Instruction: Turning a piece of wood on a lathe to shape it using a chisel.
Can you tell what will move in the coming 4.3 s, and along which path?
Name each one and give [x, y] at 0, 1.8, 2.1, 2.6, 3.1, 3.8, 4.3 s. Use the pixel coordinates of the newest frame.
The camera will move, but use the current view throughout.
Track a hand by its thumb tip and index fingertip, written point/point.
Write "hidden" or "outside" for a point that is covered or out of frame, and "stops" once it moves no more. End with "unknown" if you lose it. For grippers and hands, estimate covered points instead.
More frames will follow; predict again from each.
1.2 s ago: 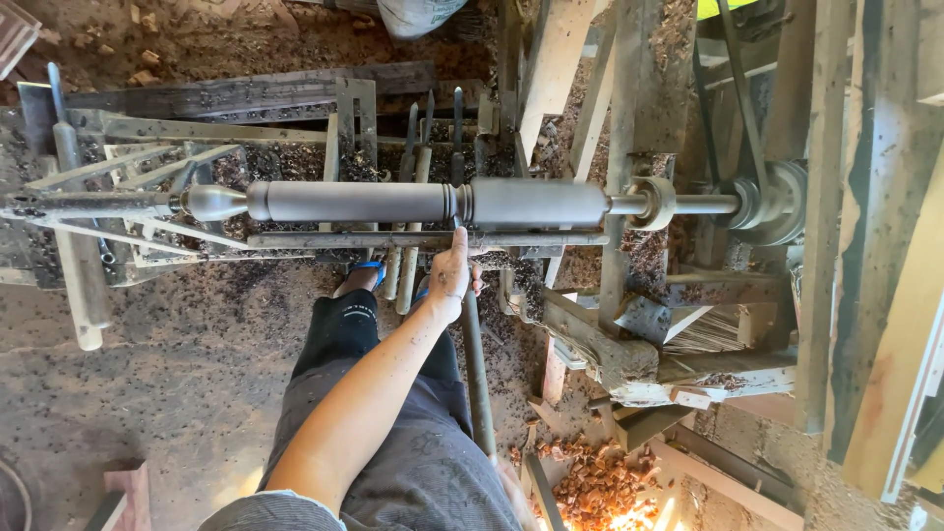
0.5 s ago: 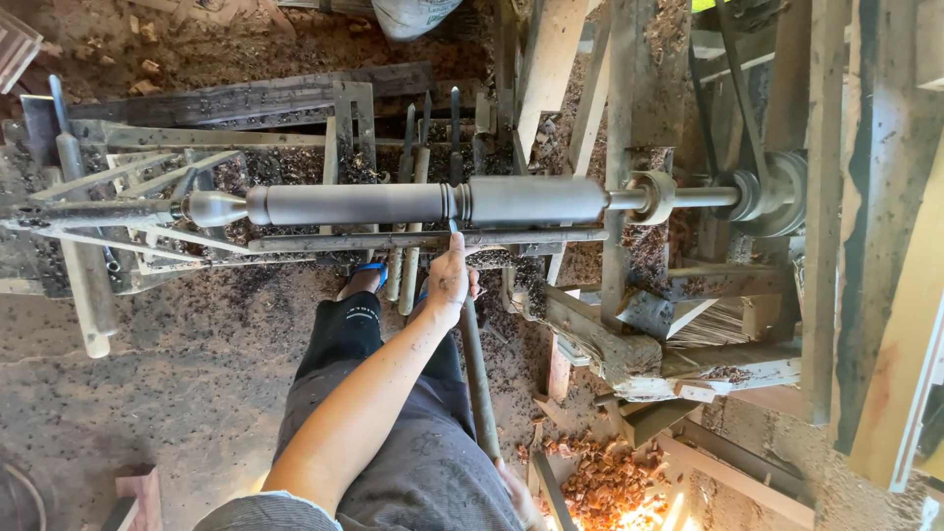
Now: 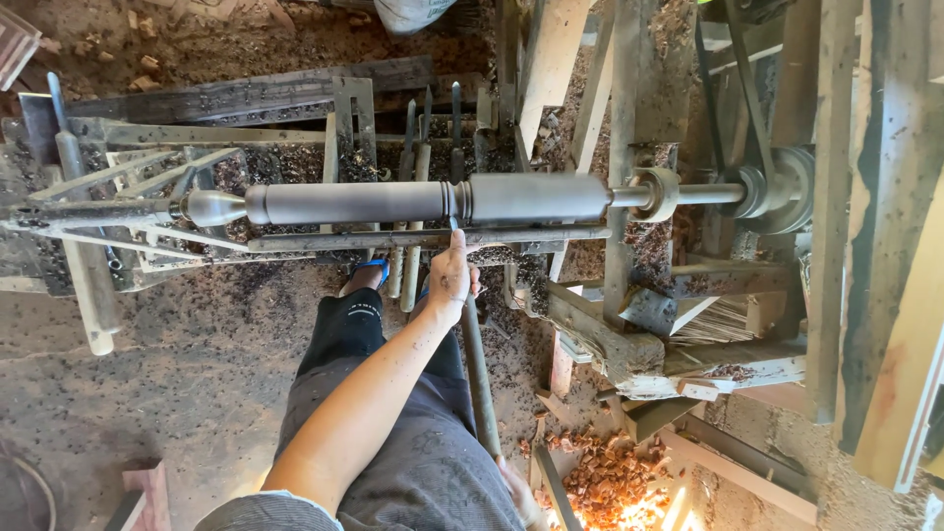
chisel with long grey-brown handle: [475, 355] [462, 354] [462, 355] [466, 351] [471, 349] [483, 239] [459, 217]
left hand: [457, 232]/[481, 247] [466, 228]/[491, 256] [464, 228]/[481, 260] [459, 223]/[479, 255] [460, 238]/[486, 256] [316, 317]/[312, 321] [306, 310]/[303, 312]
right hand: [503, 457]/[484, 458] [455, 520]/[440, 513] [458, 460]/[451, 455] [473, 456]/[461, 451] [479, 456]/[477, 458] [441, 263]/[463, 249] [431, 258]/[434, 265]

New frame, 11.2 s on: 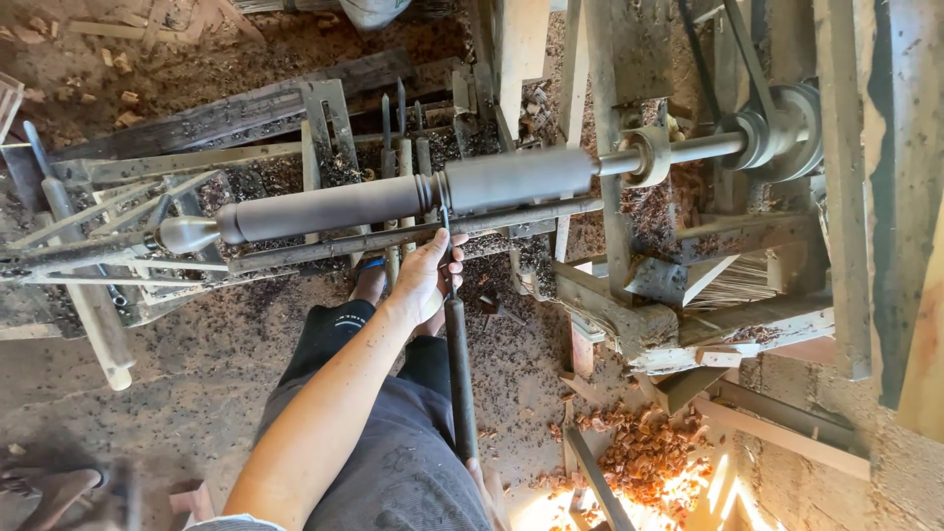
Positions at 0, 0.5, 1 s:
narrow chisel with long dark handle: [459, 357] [459, 358] [493, 390]
left hand: [440, 231]/[465, 237] [438, 234]/[465, 240] [416, 283]/[415, 270]

